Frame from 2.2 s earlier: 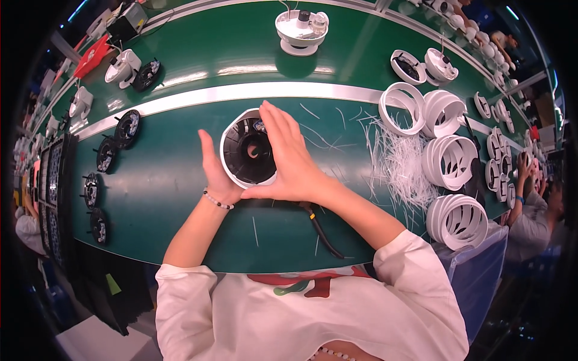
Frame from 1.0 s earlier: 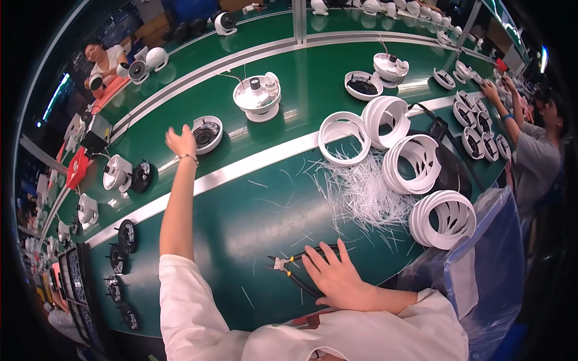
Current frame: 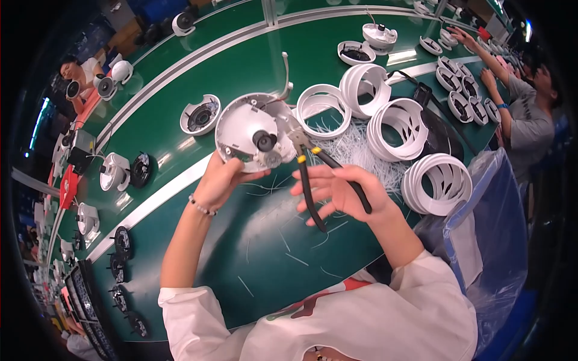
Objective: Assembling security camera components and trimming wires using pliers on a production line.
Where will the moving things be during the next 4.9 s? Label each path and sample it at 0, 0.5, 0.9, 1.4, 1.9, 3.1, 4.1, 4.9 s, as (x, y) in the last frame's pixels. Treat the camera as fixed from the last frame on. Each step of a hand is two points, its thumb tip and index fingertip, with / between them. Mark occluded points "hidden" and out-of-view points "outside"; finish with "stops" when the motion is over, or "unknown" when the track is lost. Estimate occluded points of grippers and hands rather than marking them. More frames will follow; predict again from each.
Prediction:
black and yellow cutting pliers: (312, 161) (299, 170) (301, 170) (308, 249) (277, 263) stops
white camera housing with wires: (256, 132) (248, 155) (251, 156) (180, 126) (188, 108) stops
black disc with circuit board: (141, 170) (141, 170) (141, 170) (141, 170) (141, 170) (184, 177) (204, 186) (204, 194)
white plastic ring: (323, 110) (323, 110) (323, 110) (323, 110) (323, 110) (283, 123) (232, 175) (224, 185)
left hand: (241, 164)/(249, 139) (228, 188)/(230, 147) (231, 187)/(236, 153) (189, 143)/(199, 136) (185, 120)/(196, 130) (178, 161)/(175, 158) (202, 172)/(203, 169) (186, 174)/(220, 159)
right hand: (336, 169)/(295, 177) (314, 171)/(284, 183) (310, 174)/(290, 186) (317, 267)/(298, 242) (287, 252)/(281, 224) (294, 159)/(295, 158) (230, 214)/(241, 140) (228, 226)/(225, 142)

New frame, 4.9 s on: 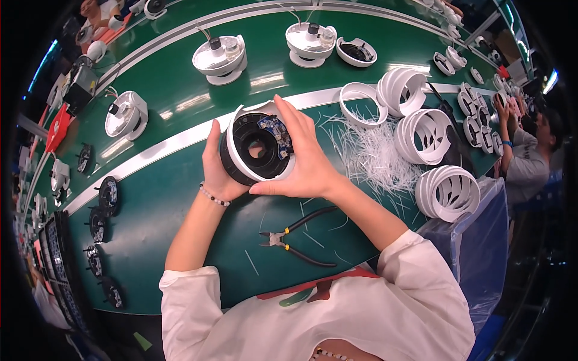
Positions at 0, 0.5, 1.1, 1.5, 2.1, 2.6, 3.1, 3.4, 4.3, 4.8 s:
black and yellow cutting pliers: (293, 239) (293, 239) (293, 239) (293, 239) (293, 239) (293, 239) (303, 231) (313, 221) (369, 131) (370, 133)
white camera housing with wires: (220, 59) (220, 59) (220, 59) (220, 59) (220, 59) (220, 59) (220, 59) (325, 37) (319, 103) (325, 114)
black disc with circuit board: (256, 148) (266, 151) (264, 161) (298, 139) (325, 135) (271, 76) (352, 48) stops
white plastic ring: (259, 144) (268, 151) (259, 162) (290, 138) (316, 133) (271, 76) (354, 46) stops
left hand: (217, 122)/(260, 115) (224, 126)/(261, 121) (212, 122)/(267, 124) (247, 135)/(260, 118) (229, 117)/(263, 109) (223, 74)/(235, 72) (313, 49)/(312, 58) (315, 48)/(321, 48) (282, 125)/(291, 103) (282, 132)/(291, 103)
right hand: (257, 191)/(280, 98) (263, 202)/(291, 101) (270, 203)/(265, 115) (259, 179)/(293, 113) (252, 170)/(295, 106) (277, 209)/(288, 149) (329, 246)/(320, 212) (335, 232)/(336, 211) (382, 142)/(345, 147) (377, 144)/(354, 156)

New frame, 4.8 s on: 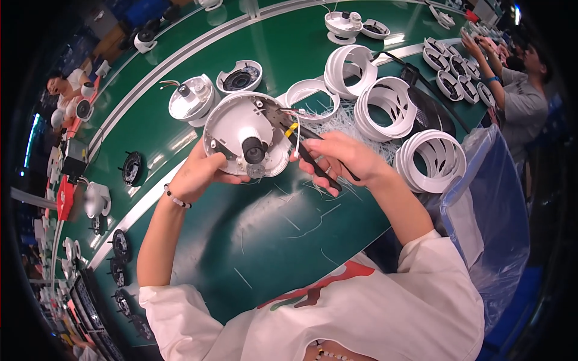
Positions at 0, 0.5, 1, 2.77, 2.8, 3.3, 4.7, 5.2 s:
black and yellow cutting pliers: (298, 135) (306, 182) (294, 205) (333, 156) (335, 159) (322, 192) (274, 254) (274, 254)
white camera housing with wires: (247, 134) (218, 124) (168, 117) (205, 76) stops
white camera housing with wires: (192, 99) (192, 99) (192, 99) (258, 121) (254, 116) (261, 57) (353, 24) (353, 24)
black disc with circuit board: (132, 168) (132, 168) (132, 168) (132, 168) (132, 168) (132, 168) (175, 145) (172, 147)
white plastic ring: (310, 101) (310, 101) (310, 101) (310, 101) (310, 101) (310, 101) (265, 127) (258, 183)
left hand: (225, 161)/(231, 130) (203, 153)/(200, 125) (167, 127)/(175, 122) (240, 152)/(244, 125) (239, 147)/(241, 121) (259, 63)/(270, 65) (182, 155)/(179, 144) (187, 158)/(179, 146)
right hand: (309, 143)/(296, 160) (327, 192)/(304, 199) (317, 224)/(303, 187) (345, 165)/(321, 171) (350, 171)/(323, 175) (345, 199)/(314, 204) (287, 157)/(288, 153) (271, 211)/(250, 152)

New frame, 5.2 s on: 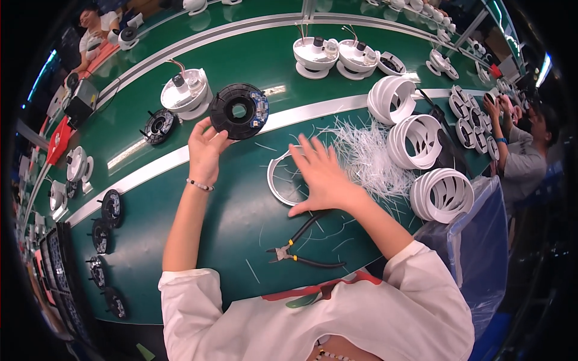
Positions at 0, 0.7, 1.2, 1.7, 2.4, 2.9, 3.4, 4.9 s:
black and yellow cutting pliers: (298, 251) (298, 251) (298, 251) (298, 251) (298, 251) (295, 250) (349, 192) (376, 180)
white camera housing with wires: (186, 93) (186, 93) (186, 93) (186, 93) (186, 93) (186, 93) (290, 55) (371, 98)
black disc with circuit board: (239, 111) (276, 144) (263, 161) (263, 166) (237, 134) (320, 62) stops
white plastic ring: (294, 177) (279, 143) (264, 162) (261, 168) (227, 135) (163, 122) stops
left hand: (224, 132)/(217, 118) (234, 146)/(267, 130) (228, 138)/(261, 134) (213, 138)/(266, 135) (193, 133)/(209, 122) (142, 110)/(138, 109) (281, 71)/(284, 67) (306, 127)/(309, 109)
right hand: (298, 208)/(296, 145) (268, 180)/(308, 109) (267, 207)/(279, 115) (263, 211)/(274, 125) (267, 221)/(280, 154) (332, 257)/(311, 226) (354, 221)/(348, 195) (407, 193)/(366, 184)

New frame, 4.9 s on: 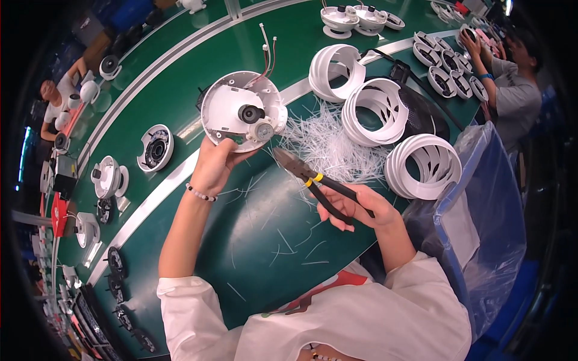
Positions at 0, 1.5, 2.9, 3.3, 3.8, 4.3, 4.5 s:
black and yellow cutting pliers: (319, 184) (310, 140) (316, 192) (335, 171) (331, 163) (271, 155) (248, 150)
white camera housing with wires: (243, 112) (231, 123) (203, 38) stops
white camera housing with wires: (108, 178) (108, 178) (108, 178) (108, 178) (157, 115) (173, 117) (175, 128)
black disc with circuit board: (202, 99) (202, 99) (205, 165) (150, 230) stops
left hand: (236, 146)/(239, 122) (227, 156)/(214, 120) (203, 165)/(200, 142) (146, 195)/(141, 183) (147, 123)/(158, 121) (169, 130)/(169, 122) (178, 139)/(175, 125)
right hand: (361, 190)/(315, 188) (330, 164)/(334, 128) (322, 207)/(322, 173) (330, 200)/(335, 154) (328, 192)/(332, 147) (294, 191)/(292, 142) (274, 181)/(276, 134)

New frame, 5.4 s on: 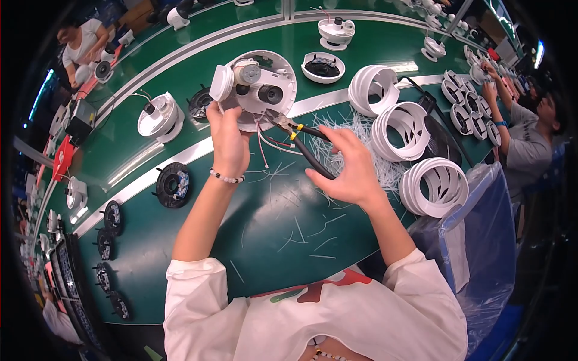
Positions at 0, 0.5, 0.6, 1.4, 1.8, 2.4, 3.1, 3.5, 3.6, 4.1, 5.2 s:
black and yellow cutting pliers: (301, 134) (300, 137) (302, 137) (300, 135) (291, 137) (280, 147) (285, 213) (320, 194) (325, 190) (359, 179) (367, 160)
white camera housing with wires: (256, 88) (251, 88) (253, 89) (243, 86) (239, 81) (226, 79) (156, 107) (160, 98) stops
black disc with circuit board: (201, 104) (201, 104) (201, 104) (201, 104) (201, 104) (201, 104) (201, 104) (293, 62) (295, 62) (312, 64) (126, 192)
left hand: (235, 106)/(230, 93) (234, 106)/(228, 91) (234, 106)/(227, 92) (243, 109)/(218, 92) (236, 111)/(211, 94) (223, 109)/(199, 96) (158, 110)/(166, 104) (294, 68)/(278, 78) (291, 71)/(280, 78) (314, 66)/(318, 72) (168, 125)/(165, 126)
right hand: (315, 171)/(324, 128) (316, 174)/(325, 130) (316, 173)/(325, 130) (316, 174)/(328, 130) (303, 179)/(313, 136) (291, 186)/(293, 154) (305, 239)/(298, 199) (323, 223)/(327, 180) (325, 220)/(332, 178) (348, 211)/(355, 169) (364, 196)/(351, 160)

